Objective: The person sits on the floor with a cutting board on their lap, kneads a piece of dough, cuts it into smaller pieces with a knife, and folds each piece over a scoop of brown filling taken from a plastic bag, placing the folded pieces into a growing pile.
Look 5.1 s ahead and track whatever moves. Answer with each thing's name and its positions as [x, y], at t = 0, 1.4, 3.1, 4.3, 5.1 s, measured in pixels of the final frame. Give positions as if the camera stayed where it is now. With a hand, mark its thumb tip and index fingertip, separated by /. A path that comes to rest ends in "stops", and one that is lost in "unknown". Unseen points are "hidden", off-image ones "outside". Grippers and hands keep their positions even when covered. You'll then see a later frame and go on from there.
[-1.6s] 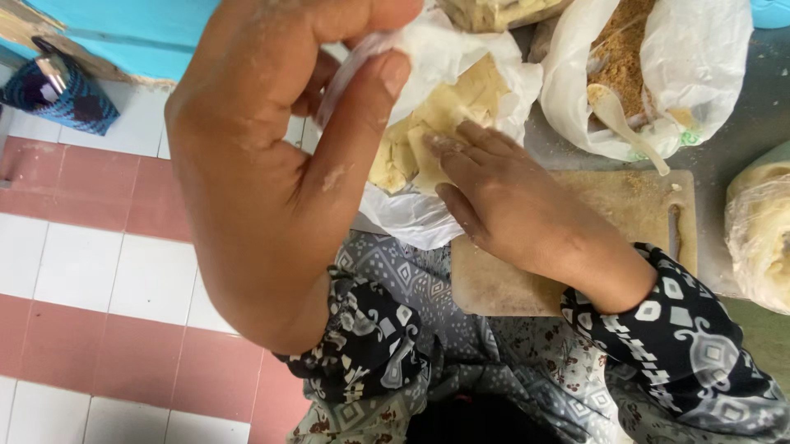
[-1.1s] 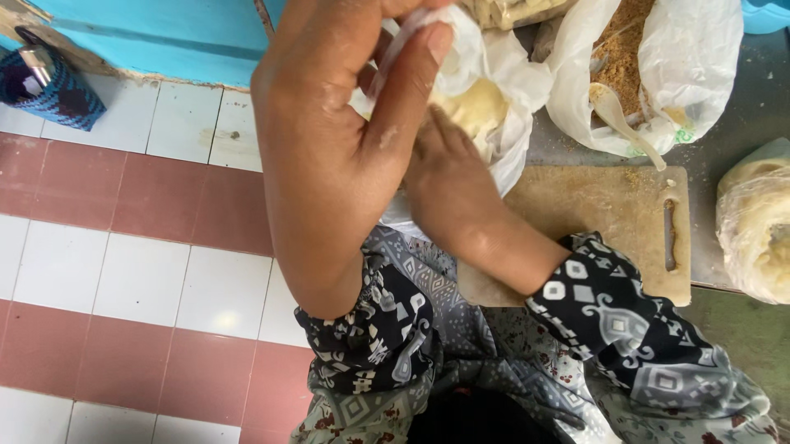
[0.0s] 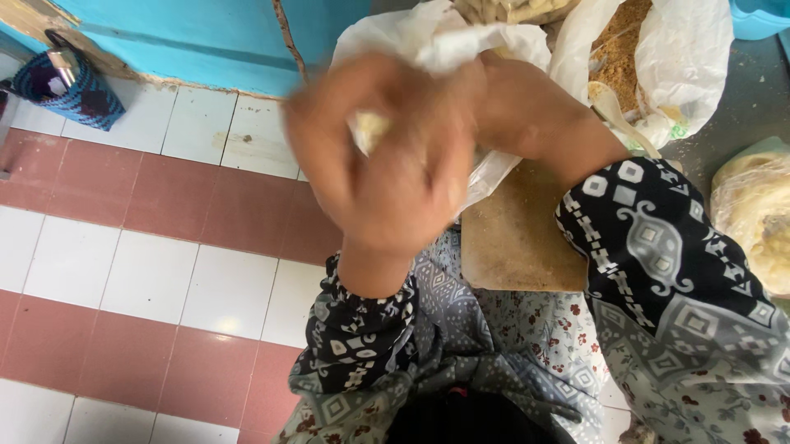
white plastic bag of dough scraps: [432, 74] [435, 136] [442, 109] [447, 124] [450, 98]
stack of thin dough sheets: hidden [488, 46] hidden [574, 241] [513, 223]
left hand: [455, 92]/[457, 78] [430, 46]/[450, 40] [429, 73]/[419, 51] [540, 223]/[546, 198] [494, 221]/[483, 178]
right hand: [458, 115]/[455, 95] [491, 62]/[487, 33] unknown

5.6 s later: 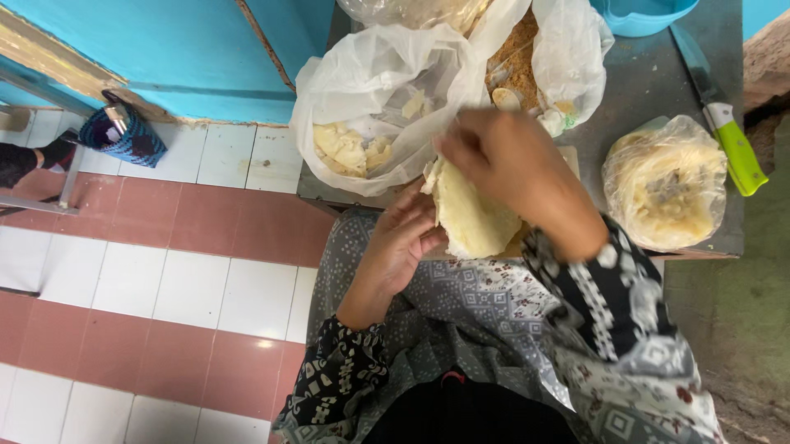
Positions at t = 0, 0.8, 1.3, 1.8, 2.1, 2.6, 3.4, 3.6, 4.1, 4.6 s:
white plastic bag of dough scraps: [383, 111] [383, 111] [383, 111] [383, 111] [383, 111] [383, 111] [383, 111] [383, 111] [345, 105] [328, 107]
stack of thin dough sheets: [474, 207] [469, 217] [458, 213] [445, 214] [439, 216] [454, 210] [474, 206] [468, 204] [456, 200] [456, 200]
knife with green handle: [718, 113] [718, 113] [718, 113] [718, 113] [718, 113] [718, 113] [709, 122] [763, 115] [500, 234] [466, 209]
left hand: [431, 216]/[431, 180] [433, 226]/[445, 207] [428, 228]/[434, 206] [390, 215]/[419, 202] [408, 218]/[417, 209] [422, 216]/[428, 200] [447, 194]/[431, 157] [435, 187]/[428, 156] [365, 173]/[364, 153] [398, 184]/[397, 146]
right hand: [447, 145]/[461, 135] [520, 225]/[506, 224] [428, 267]/[472, 202] [437, 257]/[420, 218] [435, 264]/[423, 223] [459, 280]/[437, 228] [695, 129]/[729, 92] [736, 120]/[759, 90] [492, 283]/[513, 234] [471, 269]/[480, 214]

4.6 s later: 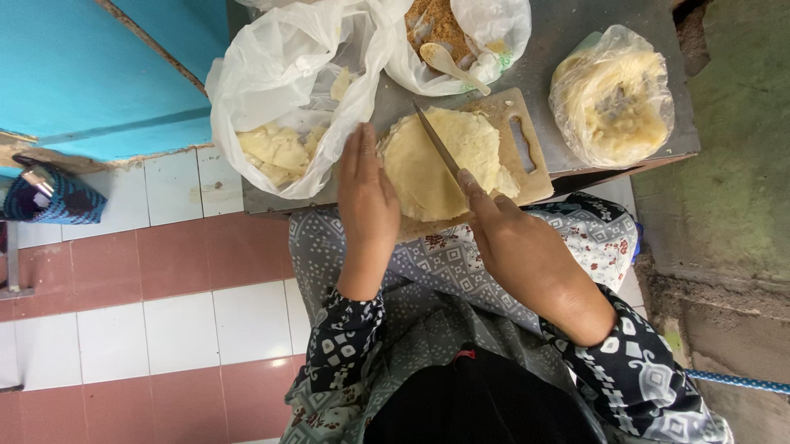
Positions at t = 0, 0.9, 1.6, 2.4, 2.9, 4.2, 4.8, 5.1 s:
stack of thin dough sheets: [439, 163] [451, 155] [433, 163] [428, 145] [432, 141] [437, 127] [433, 130] [432, 137]
knife with green handle: [454, 166] [441, 155] [422, 165] [421, 170] [429, 177] [416, 122] [420, 149] [427, 167]
left hand: [379, 161]/[367, 123] [430, 162]/[408, 121] [418, 171]/[395, 126] [406, 142]/[390, 101] stops
right hand: [474, 223]/[469, 168] [460, 214]/[450, 154] [438, 234]/[440, 182] [426, 247]/[436, 191] [441, 250]/[449, 194] [432, 186]/[432, 138] [439, 228]/[441, 172] [438, 238]/[441, 182]

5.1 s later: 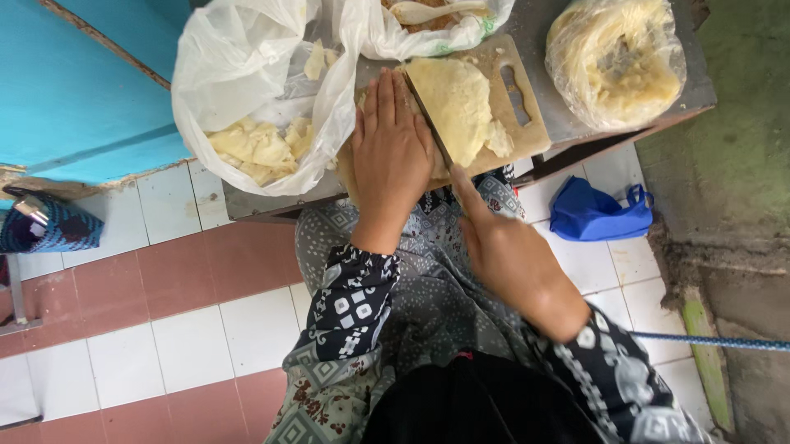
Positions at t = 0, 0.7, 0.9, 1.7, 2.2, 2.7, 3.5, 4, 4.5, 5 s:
stack of thin dough sheets: [444, 113] [443, 106] [442, 107] [431, 116] [433, 123] [436, 119] [436, 107] [435, 115] [423, 114] [423, 123]
knife with green handle: [442, 148] [425, 116] [432, 127] [441, 139] [435, 131] [430, 121] [409, 96] [443, 137] [435, 133] [411, 117]
left hand: [418, 117]/[394, 74] [416, 118]/[391, 73] [418, 119]/[392, 75] [402, 88]/[380, 70] [401, 89]/[380, 78] [392, 93]/[386, 82] [390, 89]/[385, 79] [395, 81]/[387, 73] [394, 108]/[364, 78] [394, 121]/[379, 107]
right hand: [462, 223]/[461, 162] [452, 189]/[445, 131] [452, 186]/[448, 126] [466, 206]/[465, 145] [474, 192]/[463, 135] [455, 158]/[441, 110] [444, 170]/[432, 107] [468, 186]/[456, 128] [472, 191]/[464, 136] [452, 186]/[437, 130]

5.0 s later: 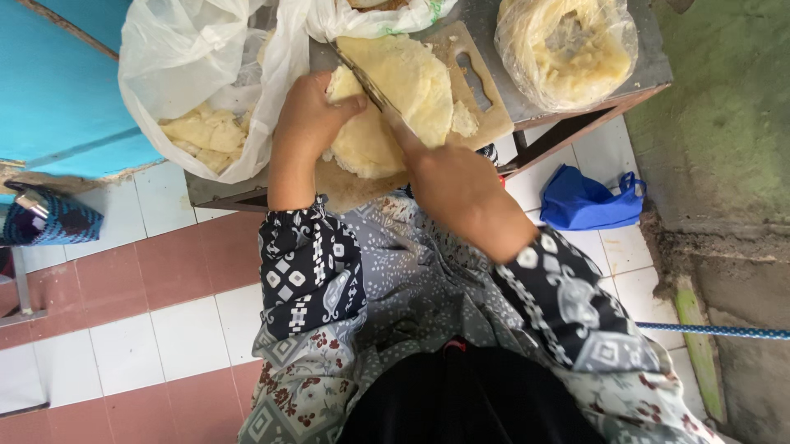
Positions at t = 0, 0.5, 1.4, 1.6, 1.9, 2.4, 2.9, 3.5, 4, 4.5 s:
stack of thin dough sheets: [393, 105] [402, 92] [407, 78] [407, 78] [424, 106] [413, 84] [403, 74] [414, 83] [408, 78] [422, 83]
half-round stack of dough sheets: hidden hidden [365, 137] [365, 137] [360, 139] [350, 135] stops
knife with green handle: [380, 99] [408, 112] outside outside outside stops
left hand: [363, 103]/[349, 89] [364, 80]/[336, 48] [332, 80]/[334, 93] [332, 79]/[330, 80] [331, 75]/[330, 74] [331, 119]/[285, 52] [312, 98]/[294, 43] [411, 123]/[411, 102] [409, 140]/[410, 105] [376, 85]/[381, 78]
right hand: [417, 167]/[399, 109] [459, 197]/[437, 132] outside unknown

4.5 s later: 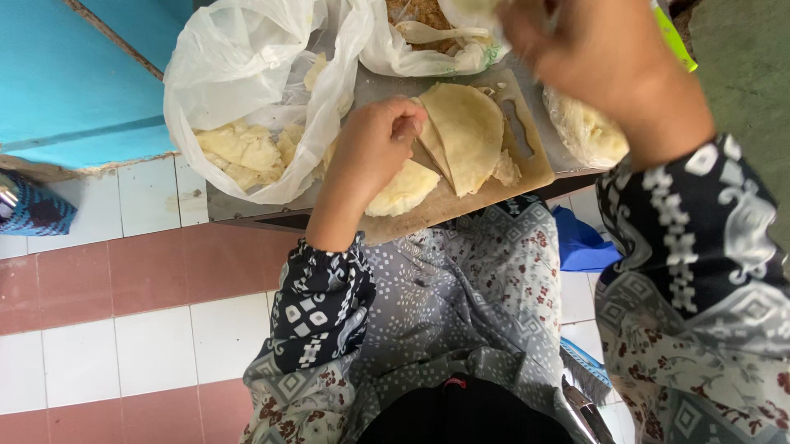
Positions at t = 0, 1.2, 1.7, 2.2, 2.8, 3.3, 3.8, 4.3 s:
stack of thin dough sheets: [464, 133] [473, 132] [470, 134] [479, 138] [491, 131] [507, 114] [494, 81] [467, 110]
left hand: [420, 130]/[423, 123] [449, 94]/[434, 89] [441, 98]/[431, 87] [453, 147]/[466, 132] [483, 108]/[477, 101] [492, 89]/[492, 75] [440, 84]/[445, 74] [425, 85]/[438, 81]

